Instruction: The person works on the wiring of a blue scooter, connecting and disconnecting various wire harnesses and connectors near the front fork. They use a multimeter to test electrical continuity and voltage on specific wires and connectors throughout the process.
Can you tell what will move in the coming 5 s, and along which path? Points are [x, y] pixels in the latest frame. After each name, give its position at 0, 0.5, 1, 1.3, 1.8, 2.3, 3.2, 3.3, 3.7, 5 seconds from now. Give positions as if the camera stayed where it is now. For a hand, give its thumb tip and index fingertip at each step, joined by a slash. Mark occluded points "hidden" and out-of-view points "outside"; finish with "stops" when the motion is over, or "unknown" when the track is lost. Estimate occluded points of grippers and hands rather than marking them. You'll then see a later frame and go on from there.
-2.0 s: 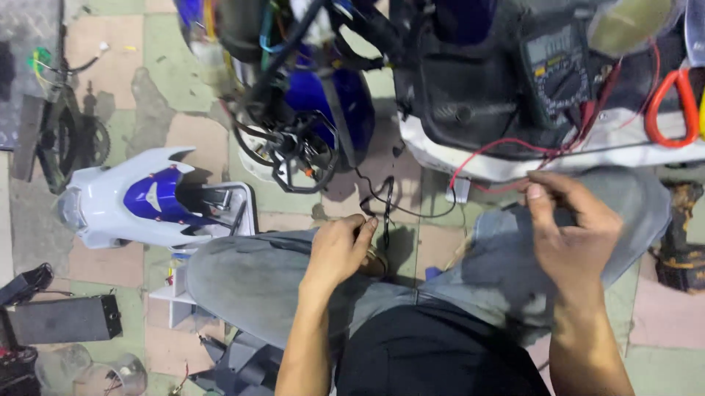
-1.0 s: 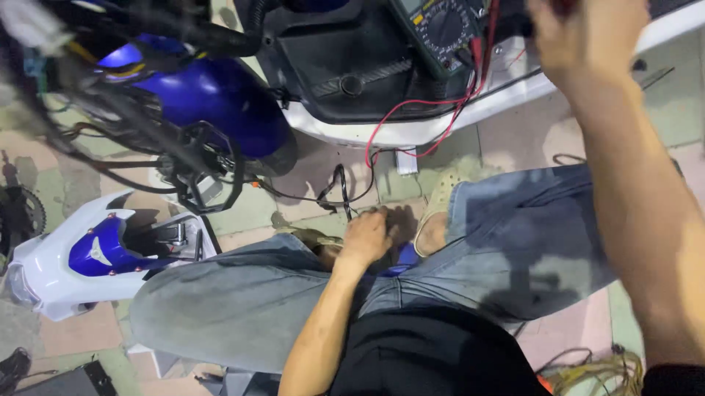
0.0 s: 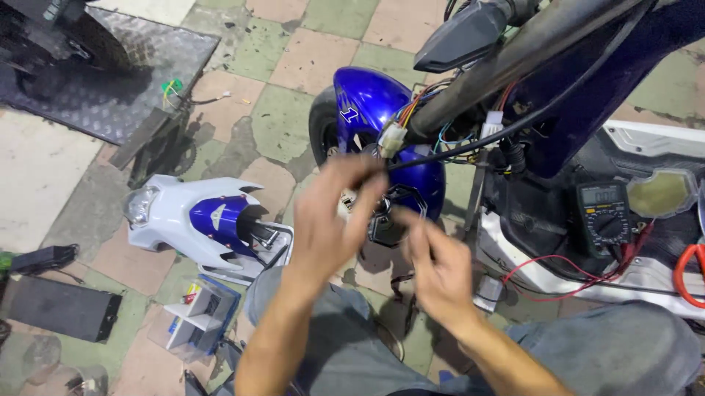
short red jumper wire: hidden hidden hidden hidden [433, 278] [436, 241] [441, 163] [439, 168] [434, 160] [424, 184]
cream multi-pin connector: [389, 144] [401, 144] [407, 159] [410, 201] [397, 233] hidden hidden hidden hidden hidden
white multi-pin harness plug: [395, 132] [405, 126] [404, 137] [387, 116] [383, 115] [383, 115] [407, 115] [409, 115] [412, 116] [381, 105]
left hand: [382, 181]/[384, 163] [397, 118]/[418, 66] [399, 139]/[415, 134] [378, 119]/[421, 96] [362, 202]/[351, 167] [340, 157]/[343, 144] [412, 91]/[414, 114] [411, 91]/[418, 110] [412, 94]/[424, 110] [393, 96]/[400, 163]
right hand: [419, 231]/[396, 217] [399, 157]/[384, 170] [412, 173]/[403, 195] [416, 221]/[406, 234] [403, 252]/[394, 253] [416, 214]/[404, 196] [426, 144]/[427, 158] [423, 143]/[424, 153] [419, 136]/[421, 151] [425, 155]/[415, 165]

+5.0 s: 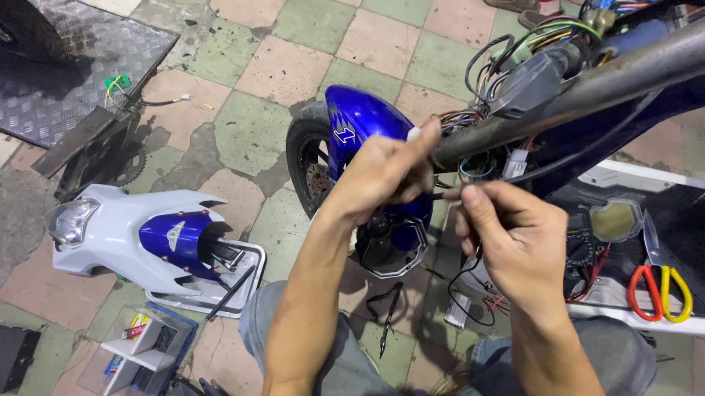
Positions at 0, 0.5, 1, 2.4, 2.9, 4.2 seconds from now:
short red jumper wire: [460, 218] [448, 233] [466, 301] [490, 320] [490, 321] [450, 282]
cream multi-pin connector: hidden [397, 195] [402, 245] hidden hidden hidden
white multi-pin harness plug: [415, 134] [408, 138] [408, 138] [435, 154] [435, 154] [426, 150]
left hand: [437, 128]/[429, 193] [453, 217]/[448, 213] [458, 271]/[446, 270] [437, 130]/[426, 160] [438, 132]/[427, 162] [433, 126]/[421, 153]
right hand: [464, 188]/[448, 197] [445, 253]/[440, 248] [446, 325]/[483, 326] [443, 179]/[434, 203] [449, 178]/[437, 204] [447, 164]/[450, 159]

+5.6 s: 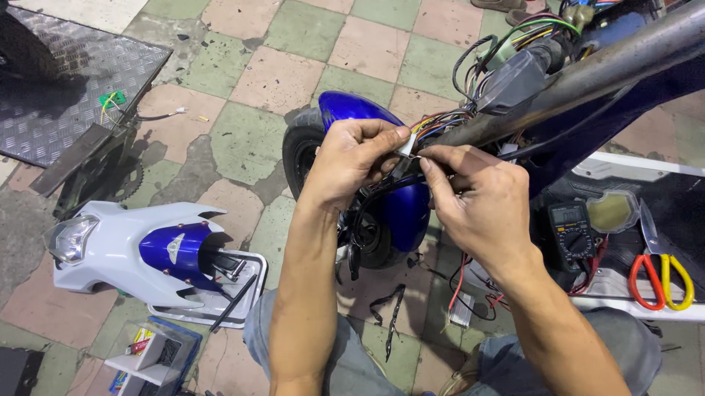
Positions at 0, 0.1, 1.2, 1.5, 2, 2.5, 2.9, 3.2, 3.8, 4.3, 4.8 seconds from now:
short red jumper wire: [458, 279] [455, 280] [451, 233] [469, 228] [479, 223] [469, 223] [473, 228] [420, 253] [455, 234] [454, 231] [465, 215]
cream multi-pin connector: hidden hidden [381, 159] [372, 143] [371, 140] [378, 142] [381, 140] [382, 140] [435, 159] stops
white multi-pin harness plug: [407, 144] [408, 147] [396, 132] [394, 129] [393, 130] [394, 132] [392, 131] [390, 131] [432, 147] stops
left hand: [406, 130]/[411, 142] [408, 134]/[413, 144] [383, 168]/[379, 146] [374, 153]/[371, 131] [373, 147]/[374, 125] [379, 152]/[379, 128] [383, 146]/[380, 128] [377, 145]/[378, 127] [495, 322]/[509, 317] [469, 320]/[463, 321] [454, 268]/[447, 257]
right hand: [427, 160]/[420, 153] [428, 153]/[421, 145] [422, 138]/[419, 144] [409, 131]/[416, 138] [409, 136]/[420, 137] [407, 135]/[417, 138] [403, 135]/[422, 143] [405, 168]/[402, 131] [482, 283]/[460, 267] [493, 278]/[487, 280] [526, 247]/[509, 245]

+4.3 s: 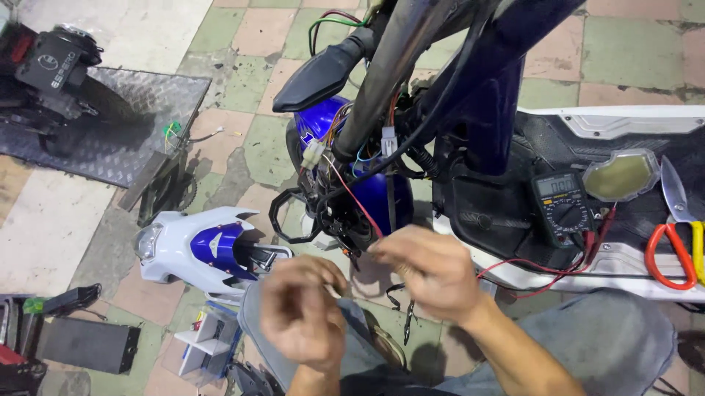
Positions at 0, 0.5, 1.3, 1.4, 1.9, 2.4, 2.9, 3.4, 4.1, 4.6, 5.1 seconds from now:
short red jumper wire: [363, 209] [359, 193] [329, 190] [318, 184] [318, 184] [318, 184] [318, 184] [318, 184] hidden hidden hidden
small white three-pin plug: [389, 147] [389, 147] [389, 147] [392, 153] [400, 157] [409, 161] [395, 188] [388, 165] [393, 186] stops
white socket with red and orange wires: [388, 133] [388, 133] [388, 133] [393, 139] [399, 144] [408, 153] [398, 132] stops
left hand: [313, 282]/[315, 284] [373, 244]/[372, 234] [403, 198]/[388, 183] [404, 175]/[373, 161] [408, 166]/[407, 163] [407, 166]/[407, 166] [396, 191]/[395, 182] [387, 191]/[378, 169] [365, 165]/[370, 161] [355, 171]/[383, 162] [378, 161]/[377, 145]
right hand: [390, 249]/[375, 251] [399, 218]/[390, 217] [398, 151]/[396, 134] [394, 144]/[395, 139] [435, 151]/[396, 146] [419, 172]/[423, 158] [444, 175]/[433, 104] [383, 181]/[395, 174] [402, 194]/[394, 181] [395, 199]/[386, 187] [397, 202]/[387, 190]

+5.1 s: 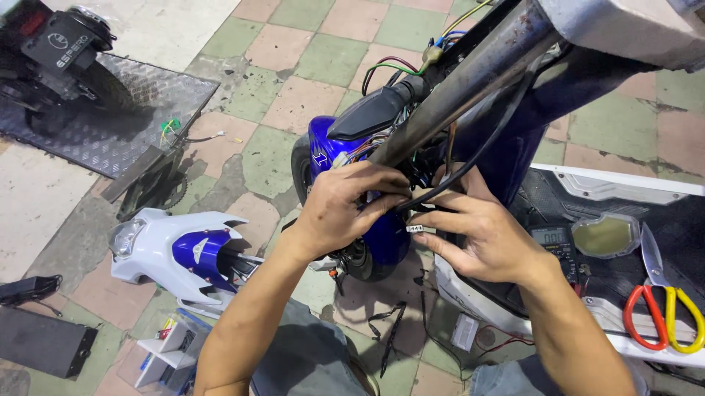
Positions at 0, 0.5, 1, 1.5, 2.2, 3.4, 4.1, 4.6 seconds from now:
short red jumper wire: hidden [375, 195] [370, 200] [366, 195] [365, 193] [360, 200] [365, 193] [375, 212]
small white three-pin plug: [415, 229] [425, 231] [413, 220] [406, 224] hidden hidden hidden [401, 232]
left hand: [404, 197]/[406, 183] [394, 226]/[408, 208] [394, 231]/[401, 213] [391, 240]/[396, 224] [407, 234]/[402, 225] [379, 261]/[377, 248] [380, 254]/[377, 244] [403, 259]/[411, 260]
right hand: [416, 239]/[408, 226] [425, 239]/[417, 228] [418, 227]/[409, 211] [414, 228]/[396, 211] [403, 241]/[393, 209] [396, 237]/[380, 234] [383, 241]/[381, 237] [398, 231]/[404, 221]

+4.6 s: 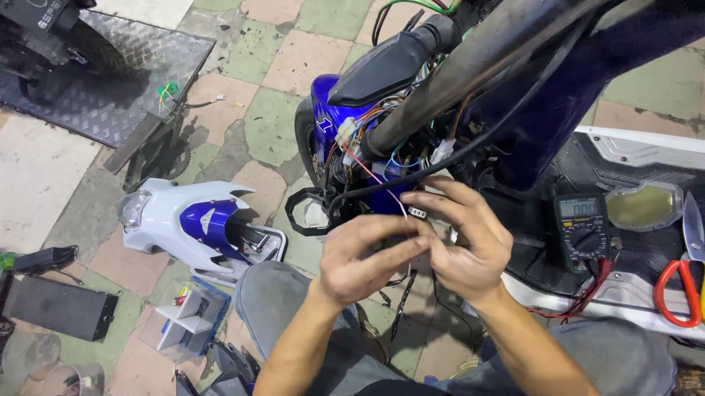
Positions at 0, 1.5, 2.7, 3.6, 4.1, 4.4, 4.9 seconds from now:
short red jumper wire: [386, 188] [366, 167] [383, 146] [375, 151] stops
small white three-pin plug: [416, 212] [415, 225] [432, 209] [435, 182] [443, 180] [449, 171] [444, 159]
white socket with red and orange wires: [442, 152] [442, 152] [442, 152] [445, 160] [445, 167] [450, 163] [438, 153]
left hand: [418, 243]/[428, 246] [407, 225]/[406, 223] [424, 221]/[434, 199] [437, 191]/[429, 180] [449, 184]/[440, 182] [452, 181]/[430, 175] [449, 174]/[449, 165]
right hand: [413, 211]/[420, 200] [418, 222]/[414, 217] [436, 210]/[437, 183] [446, 147]/[453, 146] [454, 154]/[463, 158] [462, 150]/[475, 154] [459, 129]/[482, 142]

